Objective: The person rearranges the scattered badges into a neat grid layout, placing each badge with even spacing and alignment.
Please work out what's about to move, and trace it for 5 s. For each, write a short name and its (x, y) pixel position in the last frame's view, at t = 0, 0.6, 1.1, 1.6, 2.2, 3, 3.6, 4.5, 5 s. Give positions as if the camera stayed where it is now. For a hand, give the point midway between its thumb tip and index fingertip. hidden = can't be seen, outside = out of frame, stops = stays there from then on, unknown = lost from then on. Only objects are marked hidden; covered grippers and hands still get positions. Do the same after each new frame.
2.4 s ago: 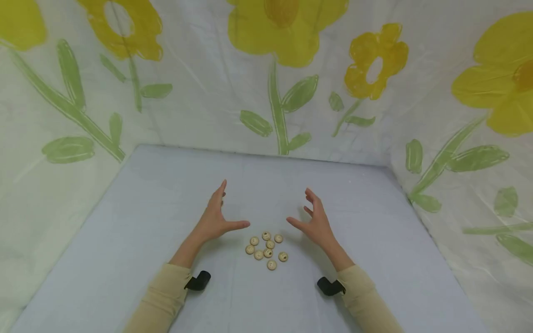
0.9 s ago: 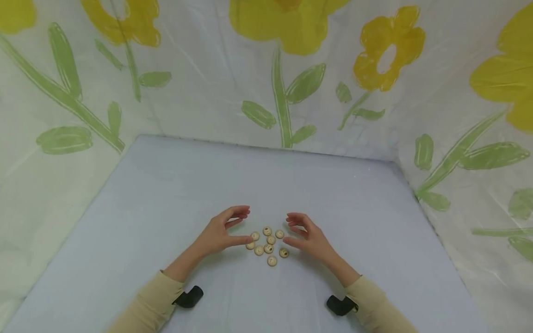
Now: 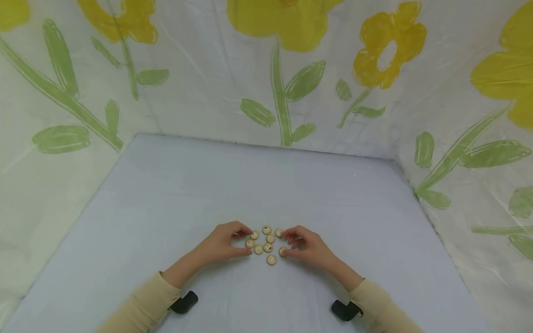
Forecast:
round wooden badge with dark mark: (282, 252) (282, 252) (282, 252) (283, 252) (283, 253) (284, 251) (285, 249) (274, 216) (265, 199)
right hand: (279, 245) (278, 252) (277, 253) (277, 254) (278, 254) (279, 253) (279, 250) (268, 218) (260, 199)

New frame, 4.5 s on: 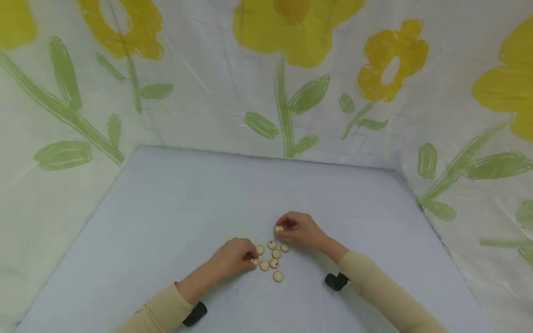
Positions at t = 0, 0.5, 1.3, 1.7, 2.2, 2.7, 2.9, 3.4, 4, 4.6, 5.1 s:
round wooden badge with dark mark: (279, 228) (269, 211) (262, 196) (258, 187) (254, 180) (249, 174) (248, 172) stops
right hand: (274, 231) (265, 211) (257, 196) (253, 188) (250, 181) (246, 175) (244, 174) (242, 172) (242, 172) (245, 174) (251, 178)

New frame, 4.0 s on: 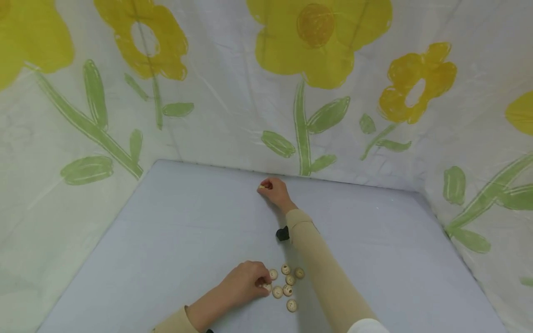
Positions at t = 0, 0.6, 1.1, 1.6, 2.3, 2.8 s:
right hand: (257, 188) (259, 189) (265, 194) (271, 202) (277, 219) (284, 232)

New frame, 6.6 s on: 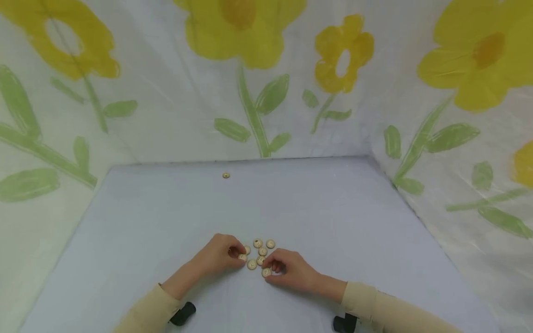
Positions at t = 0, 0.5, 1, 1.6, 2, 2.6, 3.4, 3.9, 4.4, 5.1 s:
round wooden badge: (243, 257) (246, 234) (251, 212) (255, 200) (257, 193) (256, 185) (254, 176) stops
left hand: (241, 258) (245, 236) (250, 213) (253, 201) (255, 195) (255, 186) (251, 178) stops

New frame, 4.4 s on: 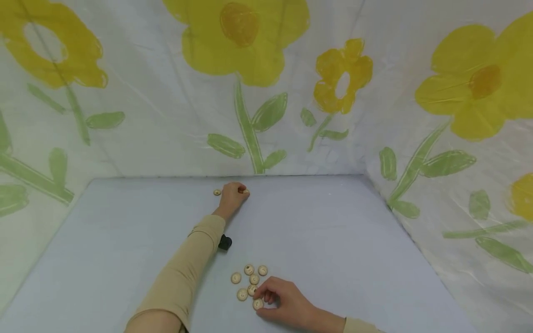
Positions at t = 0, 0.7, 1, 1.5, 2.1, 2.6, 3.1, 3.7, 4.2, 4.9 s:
left hand: (243, 191) (241, 192) (241, 194) (241, 202) (238, 221) (239, 237) (237, 266) (239, 287) (239, 296) (241, 295)

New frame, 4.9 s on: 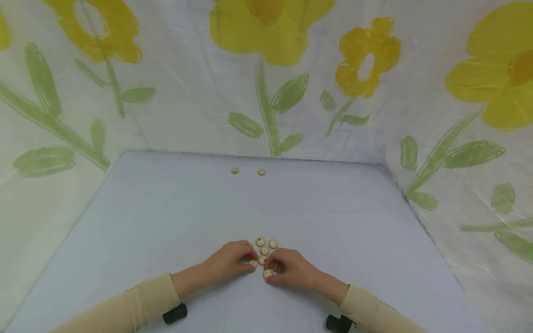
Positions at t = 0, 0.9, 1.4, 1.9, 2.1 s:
round wooden badge: (267, 273) (269, 271) (272, 256) (273, 240) (275, 231)
right hand: (263, 275) (264, 273) (267, 257) (269, 241) (271, 232)

